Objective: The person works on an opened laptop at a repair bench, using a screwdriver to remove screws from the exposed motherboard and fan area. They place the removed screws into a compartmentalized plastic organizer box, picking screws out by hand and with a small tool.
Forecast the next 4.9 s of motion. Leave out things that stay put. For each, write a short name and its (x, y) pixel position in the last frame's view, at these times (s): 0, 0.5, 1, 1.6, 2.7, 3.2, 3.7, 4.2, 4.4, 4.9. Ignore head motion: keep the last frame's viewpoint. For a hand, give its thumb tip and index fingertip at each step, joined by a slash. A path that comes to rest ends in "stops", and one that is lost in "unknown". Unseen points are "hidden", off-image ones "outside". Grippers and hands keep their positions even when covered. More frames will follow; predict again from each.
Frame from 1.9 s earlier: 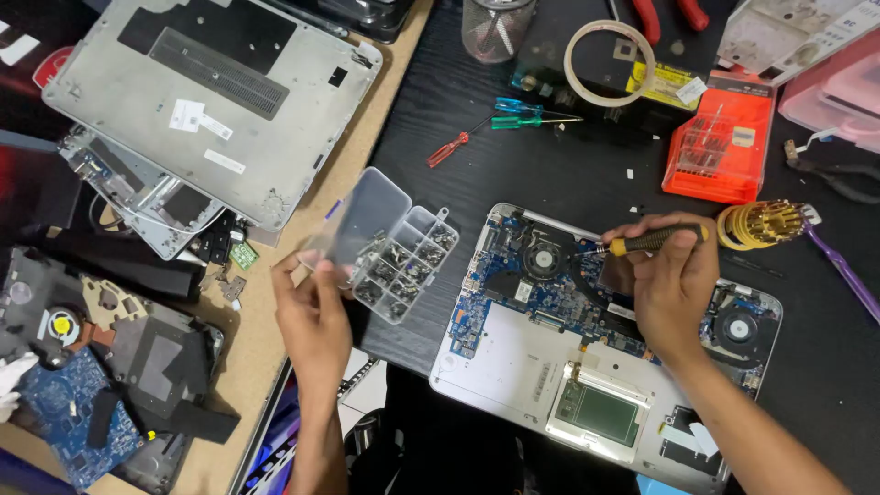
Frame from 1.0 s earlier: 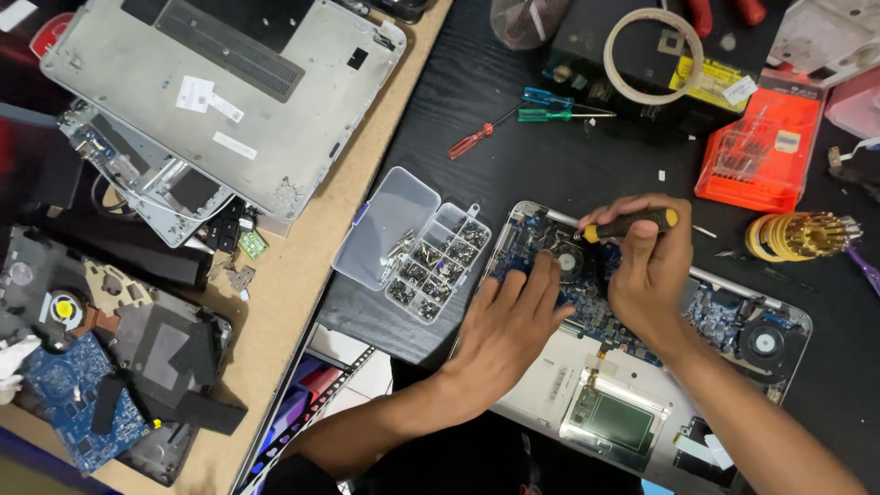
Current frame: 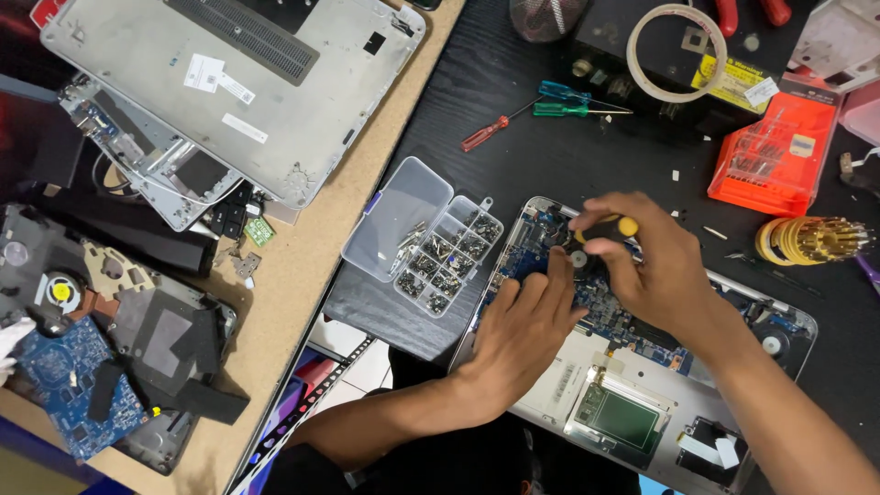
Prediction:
left hand: (590, 301)/(566, 258) (591, 305)/(567, 257) (591, 304)/(567, 256) (592, 305)/(568, 256) (592, 304)/(567, 255) (592, 304)/(567, 255) (591, 305)/(568, 257) (591, 303)/(567, 255) (595, 303)/(569, 261) (577, 283)/(560, 245)
right hand: (580, 243)/(588, 203) (632, 233)/(610, 203) (586, 235)/(610, 213) (592, 239)/(607, 207) (612, 233)/(634, 200) (601, 232)/(628, 207) (596, 239)/(625, 225) (587, 231)/(632, 206) (596, 221)/(629, 189) (592, 222)/(630, 186)

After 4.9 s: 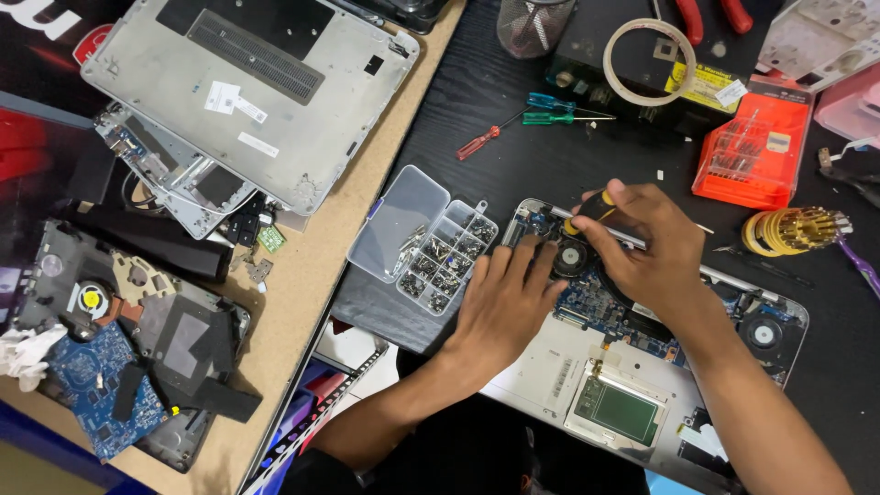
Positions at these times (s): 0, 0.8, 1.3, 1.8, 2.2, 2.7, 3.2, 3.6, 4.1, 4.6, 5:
yellow and black screwdriver: (590, 210) (597, 218) (632, 220) (681, 248) (671, 246) (709, 304) (764, 335) (724, 318) (729, 335) (634, 304) (634, 304)
left hand: (568, 277)/(551, 241) (570, 277)/(552, 244) (571, 277)/(555, 243) (582, 284)/(572, 250) (590, 287)/(584, 245) (618, 314)/(614, 267) (636, 340)/(627, 283) (607, 340)/(599, 281) (613, 345)/(597, 283) (616, 349)/(598, 285) (601, 338)/(582, 279)
right hand: (579, 219)/(610, 182) (594, 222)/(616, 202) (573, 224)/(596, 207) (578, 237)/(593, 208) (578, 244)/(594, 219) (618, 266)/(638, 241) (659, 283)/(694, 270) (621, 271)/(653, 259) (652, 286)/(658, 260) (647, 297)/(632, 277) (645, 270)/(630, 271)

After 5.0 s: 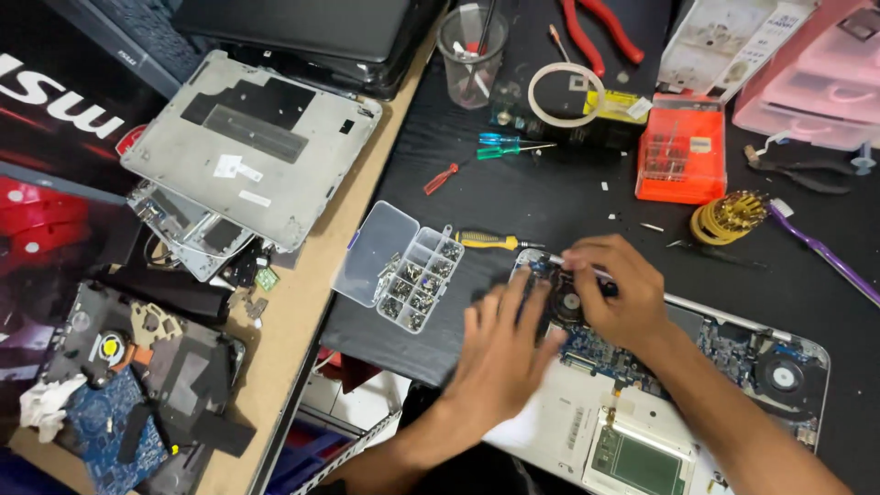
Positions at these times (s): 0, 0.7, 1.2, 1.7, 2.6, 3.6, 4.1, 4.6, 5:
yellow and black screwdriver: (490, 241) (523, 234) (569, 251) (616, 254) (578, 268) (574, 262) (567, 267) (560, 254) (574, 259)
left hand: (561, 332)/(540, 282) (540, 233)/(539, 210) (555, 243)/(546, 231) (552, 284)/(552, 274) (550, 287)/(553, 277) (555, 295)/(556, 275) stops
right hand: (582, 258)/(569, 261) (605, 245)/(593, 233) (590, 251)/(590, 233) (599, 252)/(630, 221) (571, 265)/(574, 241) (580, 262)/(584, 251) (570, 268)/(588, 254) (558, 267)/(573, 257) (567, 269)/(587, 259)

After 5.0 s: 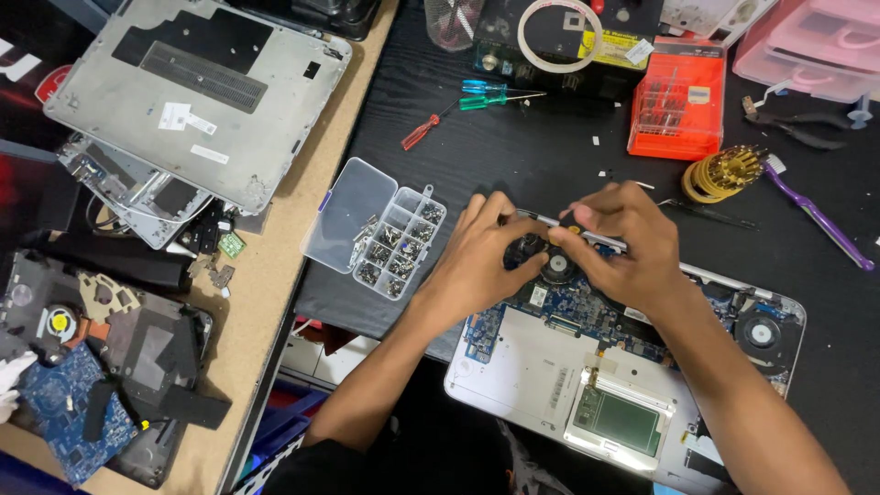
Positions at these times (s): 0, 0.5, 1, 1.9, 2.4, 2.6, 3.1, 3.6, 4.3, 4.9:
right hand: (556, 229)/(578, 219) (576, 219)/(588, 200) (568, 224)/(591, 200) (572, 224)/(584, 199) (581, 232)/(599, 205) (574, 232)/(595, 208) (582, 218)/(585, 202) (599, 205)/(595, 189) (628, 197)/(594, 191) (633, 201)/(597, 194)

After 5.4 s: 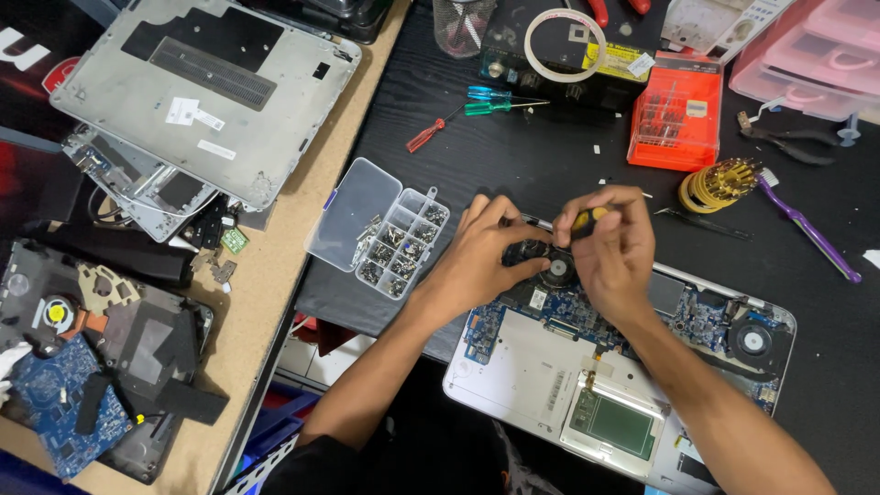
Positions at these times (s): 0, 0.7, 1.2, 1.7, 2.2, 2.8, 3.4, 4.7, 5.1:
yellow and black screwdriver: (584, 223) (593, 215) (606, 211) (673, 201) (713, 202) (720, 202) stops
left hand: (544, 260)/(549, 239) (545, 260)/(548, 240) (546, 250)/(547, 244) (541, 242)/(548, 247) (551, 241)/(548, 245) (541, 241)/(548, 235) (544, 235)/(547, 230) (538, 237)/(543, 230) (531, 241)/(541, 231)
right hand: (621, 212)/(597, 203) (643, 198)/(598, 192) (648, 190)/(626, 187) (727, 180)/(701, 183) (782, 182)/(751, 182) (790, 180)/(760, 182) stops

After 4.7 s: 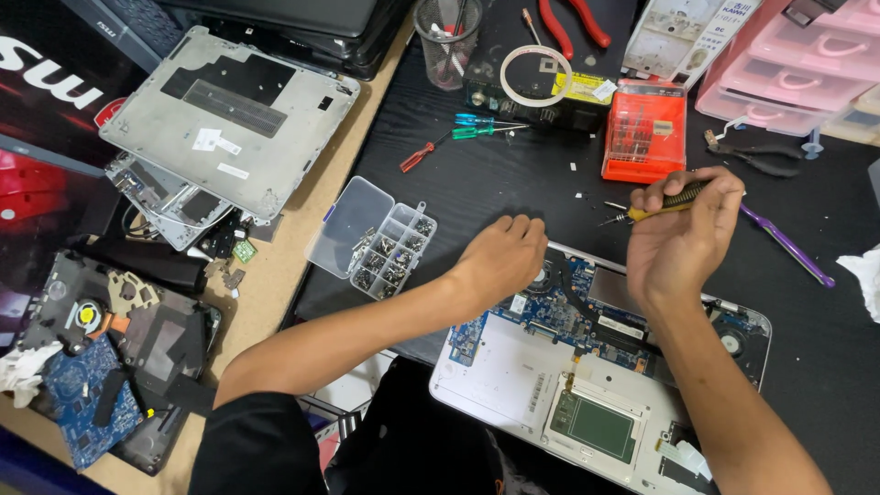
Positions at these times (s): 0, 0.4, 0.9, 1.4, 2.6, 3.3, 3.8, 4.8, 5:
yellow and black screwdriver: (668, 202) (669, 202) (671, 201) (667, 202) (643, 209) (645, 206) (650, 205) (535, 197) (541, 202)
left hand: (520, 247)/(525, 241) (515, 250)/(523, 241) (516, 245)/(519, 247) (512, 244)/(523, 239) (534, 263)/(538, 249) (531, 250)/(537, 244) (529, 245)/(536, 238) (546, 194)/(552, 188) (515, 214)/(531, 208)
right hand: (721, 178)/(700, 184) (724, 176)/(701, 183) (723, 177)/(704, 185) (717, 178)/(699, 183) (695, 176)/(663, 177) (708, 182)/(673, 181) (716, 180)/(677, 179) (691, 254)/(705, 234) (687, 246)/(689, 230)

